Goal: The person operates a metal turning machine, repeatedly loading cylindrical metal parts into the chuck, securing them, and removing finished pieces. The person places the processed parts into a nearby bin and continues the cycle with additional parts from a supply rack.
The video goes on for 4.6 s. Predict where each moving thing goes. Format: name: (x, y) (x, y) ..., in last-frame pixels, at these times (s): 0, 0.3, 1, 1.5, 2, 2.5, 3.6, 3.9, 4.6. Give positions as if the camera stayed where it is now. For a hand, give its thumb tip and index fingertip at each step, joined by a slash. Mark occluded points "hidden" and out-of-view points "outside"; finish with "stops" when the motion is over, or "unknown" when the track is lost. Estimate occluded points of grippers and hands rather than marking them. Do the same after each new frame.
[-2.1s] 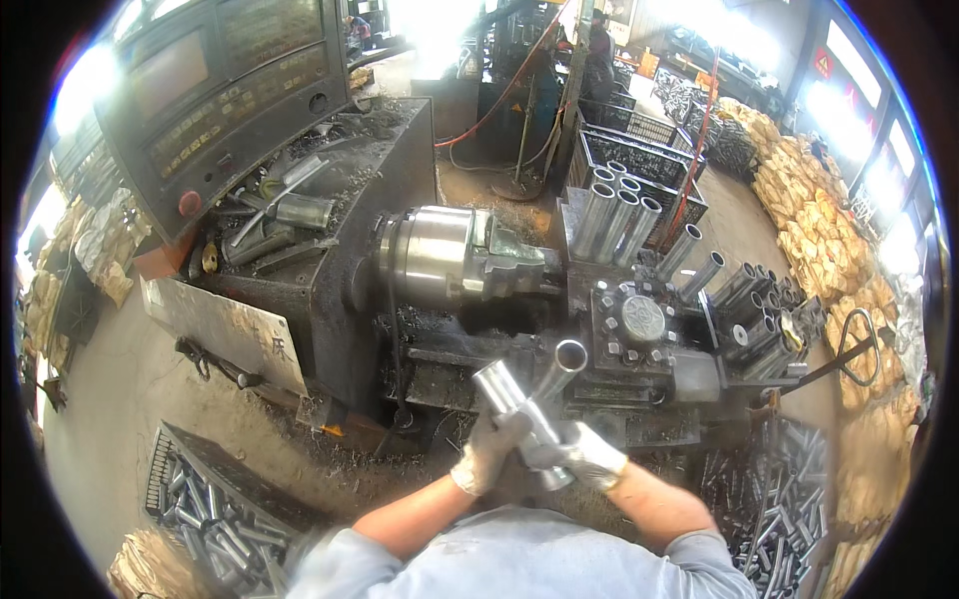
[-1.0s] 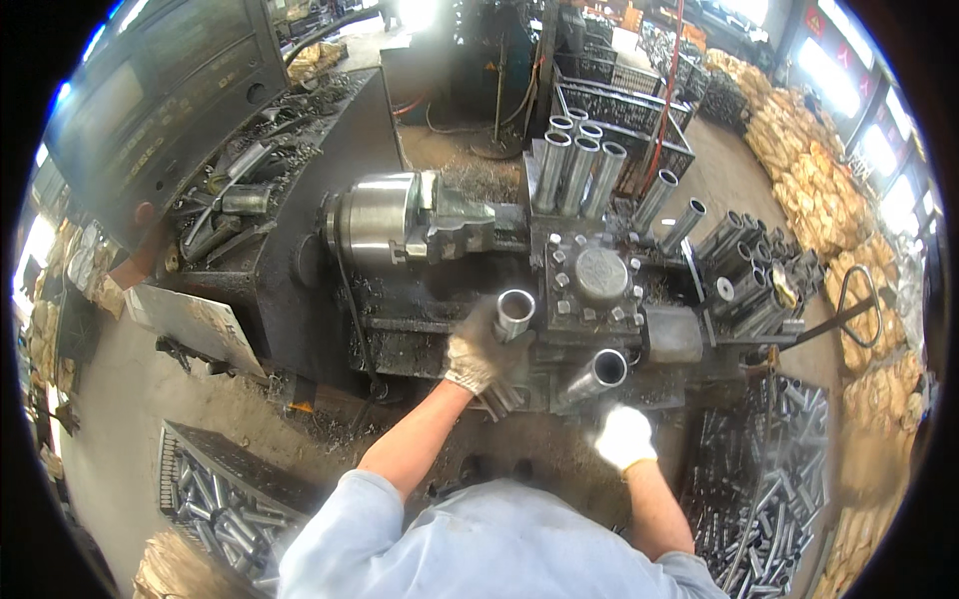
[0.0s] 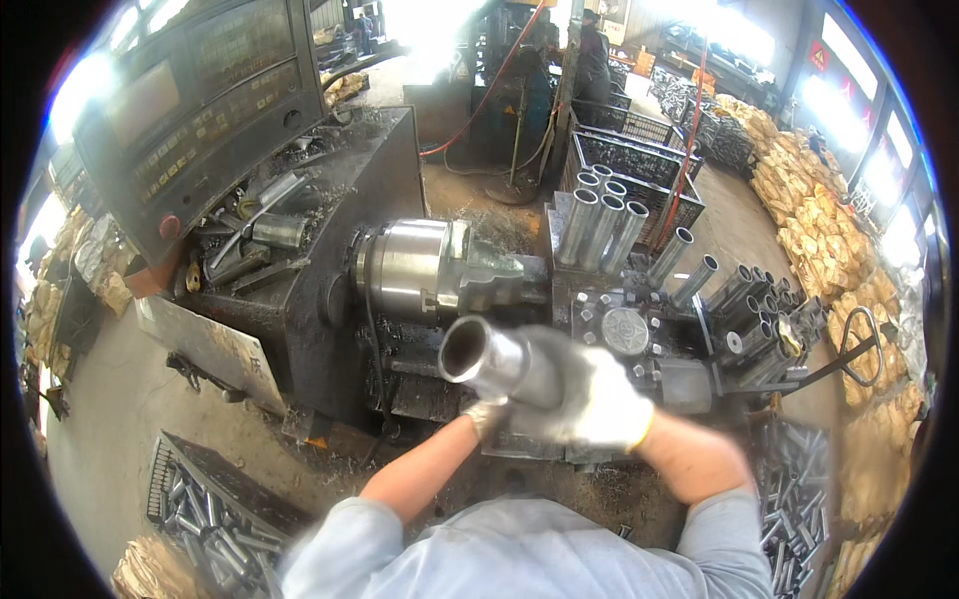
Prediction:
flared steel tube: (609, 431) (609, 431) (609, 431) (609, 431) (609, 431) (609, 431) outside hidden hidden
flared steel tube: (494, 359) (568, 263) (530, 285) (530, 283) (522, 280) (522, 280) hidden hidden hidden
split metal sleeve half: (524, 386) (575, 270) hidden hidden hidden hidden hidden hidden hidden
split metal sleeve half: (535, 364) (571, 257) hidden hidden hidden hidden hidden hidden hidden
left hand: (527, 364)/(537, 354) (452, 397)/(449, 388) (283, 459)/(303, 464) (293, 452)/(304, 456) (228, 237)/(205, 201) (348, 405)/(348, 392) outside outside outside
right hand: (524, 426)/(523, 341) (592, 266)/(585, 250) (554, 306)/(565, 301) (537, 296)/(533, 265) (707, 387)/(715, 370) (656, 461)/(670, 429) outside outside unknown

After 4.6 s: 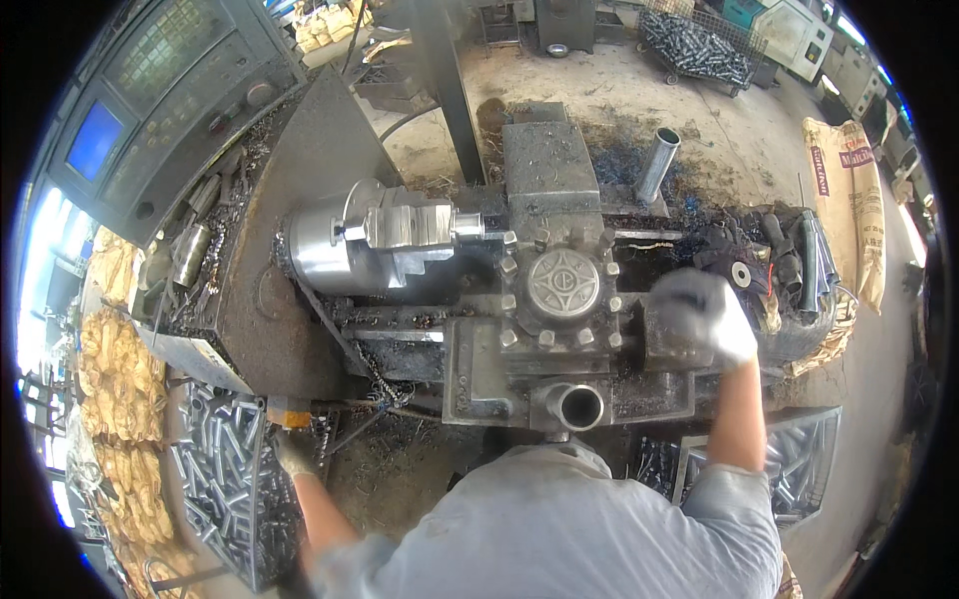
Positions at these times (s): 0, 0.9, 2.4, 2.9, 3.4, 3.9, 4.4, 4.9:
flared steel tube: (569, 406) (569, 406) (569, 406) (569, 406) (577, 401) (405, 413) (409, 332) (499, 215)
flared steel tube: (458, 226) (457, 217) (456, 402) (669, 534) hidden hidden hidden hidden
split metal sleeve half: hidden hidden (462, 408) (405, 384) (436, 400) (402, 418) (419, 350) (511, 221)
split metal sleeve half: hidden hidden (478, 403) (482, 390) (482, 390) (491, 384) (440, 342) (508, 205)
left hand: (288, 430)/(292, 431) (361, 230)/(359, 186) (457, 369)/(470, 362) (404, 366)/(414, 354) (432, 380)/(460, 372) (395, 377)/(423, 377) (382, 332)/(431, 304) (386, 405)/(384, 396)
right hand: (670, 314)/(659, 300) (489, 254)/(499, 241) (464, 449)/(485, 437) (637, 545)/(636, 550) (585, 447)/(624, 397) (481, 411)/(491, 380) (403, 380)/(433, 335) (528, 234)/(512, 203)

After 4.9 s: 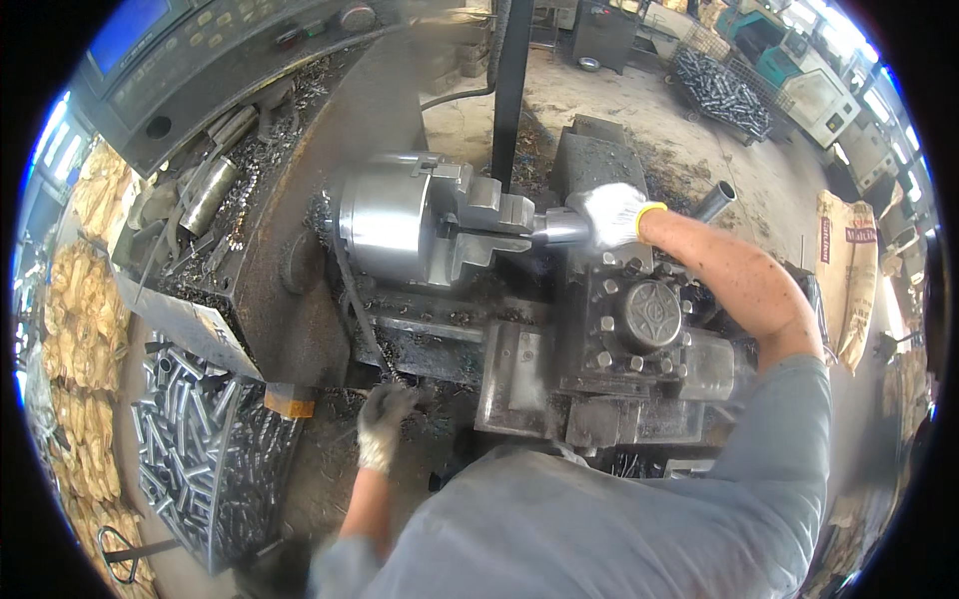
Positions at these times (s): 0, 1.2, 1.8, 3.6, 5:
flared steel tube: (566, 228) (506, 259) hidden hidden hidden
left hand: (403, 398)/(399, 388) (297, 237)/(276, 192) (435, 384)/(426, 380) (272, 553)/(279, 553) outside
right hand: (587, 251)/(573, 217) (619, 371)/(612, 317) (478, 478)/(456, 456) (234, 431)/(240, 426) (235, 581)/(235, 577)

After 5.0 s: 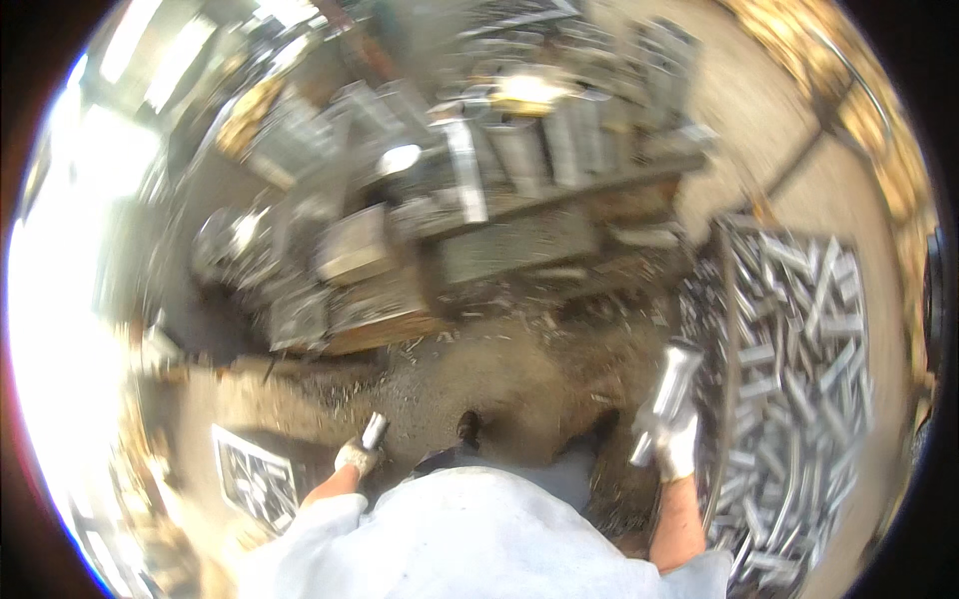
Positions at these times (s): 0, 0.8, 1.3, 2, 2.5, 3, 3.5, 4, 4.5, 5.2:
flared steel tube: hidden (246, 229) (246, 229) (277, 218) (190, 158) (257, 335) (279, 355) (273, 308) stops
flared steel tube: (372, 434) (251, 299) stops
flared steel tube: (665, 398) (284, 307) (268, 310) (268, 310) (268, 310) (268, 310) (268, 310) (264, 355) (223, 345) (156, 295)
split metal sleeve half: hidden hidden hidden (294, 218) (220, 152) (271, 339) (273, 360) (293, 362) (254, 352) (191, 316)
split metal sleeve half: hidden hidden hidden (300, 207) (239, 121) (258, 236) (288, 327) (288, 327) (287, 324) (182, 303)
steel lathe chuck: (235, 247) (235, 247) (235, 247) (230, 251) (217, 251) stops
left hand: (386, 462)/(367, 452) (297, 303)/(287, 284) (225, 253)/(213, 239) (220, 242)/(209, 228) (220, 247)/(204, 232) (265, 323)/(277, 321) (256, 336)/(280, 335) (285, 359)/(315, 358) (242, 327)/(258, 327) (161, 320)/(191, 271)
right hand: (642, 409)/(653, 392) (307, 328)/(306, 302) (243, 213)/(248, 182) (296, 224)/(313, 205) (223, 170)/(225, 133) (273, 362)/(296, 355) (297, 378)/(295, 348) (297, 330)/(298, 303) (295, 339)/(300, 322) (196, 338)/(218, 299)

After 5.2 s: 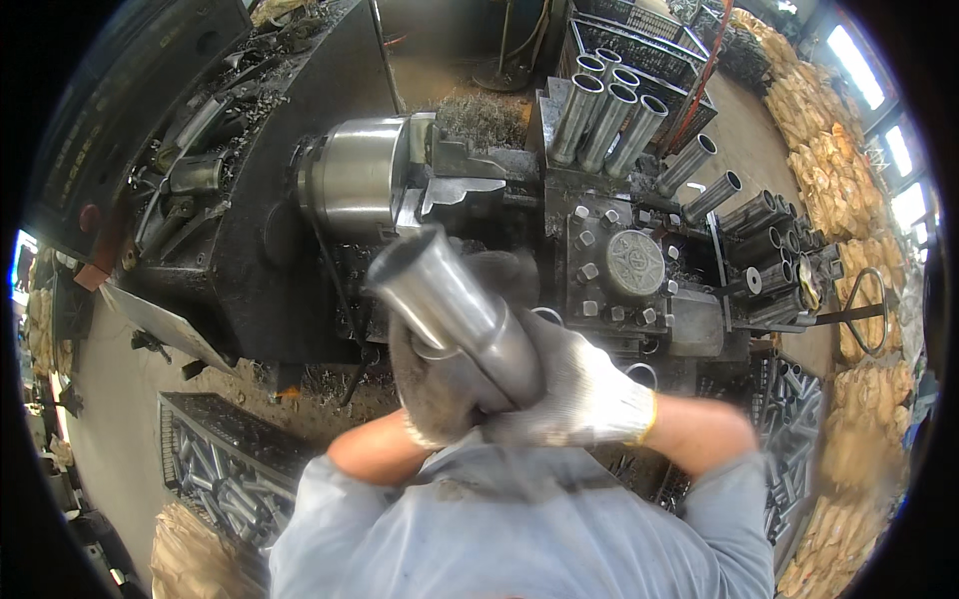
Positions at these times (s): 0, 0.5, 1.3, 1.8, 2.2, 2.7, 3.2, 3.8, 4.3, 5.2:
flared steel tube: (635, 377) (635, 377) (635, 377) (635, 377) (635, 377) (541, 449) outside outside stops
flared steel tube: (450, 307) (542, 181) (517, 183) (512, 188) (512, 188) (512, 188) hidden hidden hidden hidden
split metal sleeve half: (477, 367) (555, 191) hidden hidden hidden hidden hidden hidden hidden hidden
split metal sleeve half: (509, 349) (552, 176) hidden hidden hidden hidden hidden hidden hidden hidden
left hand: (377, 370)/(468, 238) (377, 375)/(374, 368) (267, 399)/(283, 404) (151, 174)/(117, 147) (298, 348)/(275, 334) (438, 535)/(424, 525) outside outside outside outside
right hand: (494, 426)/(494, 322) (580, 196)/(569, 171) (540, 201)/(535, 163) (750, 342)/(754, 314) (702, 393)/(709, 363) (527, 439)/(536, 423) outside outside outside outside

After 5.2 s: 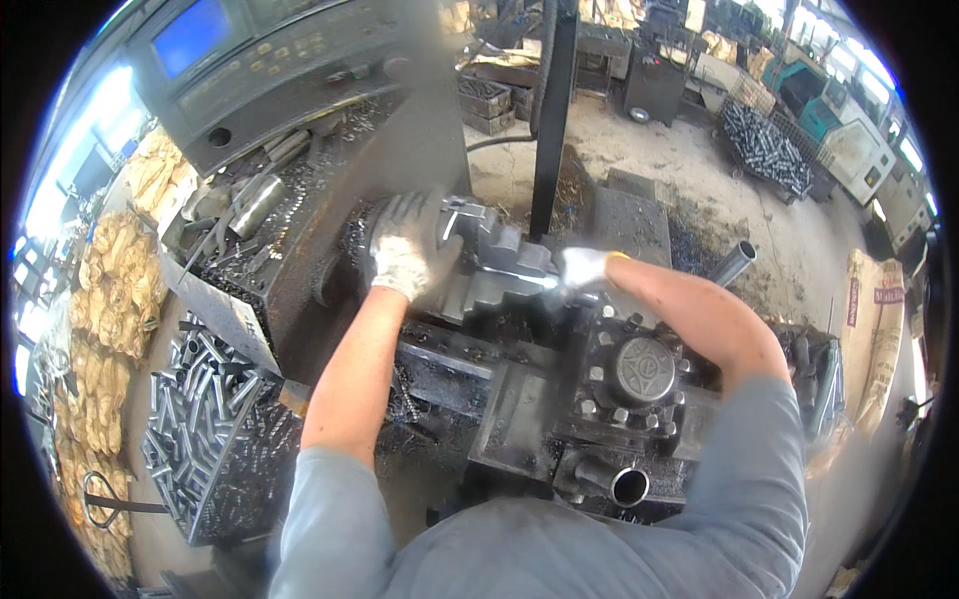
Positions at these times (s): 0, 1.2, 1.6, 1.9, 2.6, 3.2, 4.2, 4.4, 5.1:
flared steel tube: (539, 279) (534, 472) outside hidden hidden hidden hidden hidden hidden
flared steel tube: (611, 481) (611, 481) (611, 481) (611, 481) (430, 432) (559, 272) (548, 277) stops
split metal sleeve half: hidden (459, 441) (457, 434) (479, 457) (428, 428) (578, 292) hidden hidden hidden
split metal sleeve half: hidden hidden (526, 445) (526, 445) (527, 420) (586, 267) hidden hidden hidden
left hand: (448, 241)/(437, 191) (464, 413)/(474, 424) (466, 416)/(483, 416) (489, 425)/(505, 436) (425, 382)/(454, 395) (430, 378)/(443, 357) (293, 414)/(305, 418) (296, 415)/(307, 413) (360, 382)/(348, 359)
right hand: (564, 304)/(578, 289) (524, 524)/(543, 511) (690, 598)/outside (654, 529)/(687, 501) (519, 432)/(535, 428) (595, 308)/(591, 243) (603, 297)/(596, 286) (654, 264)/(664, 258) (648, 253)/(649, 252)

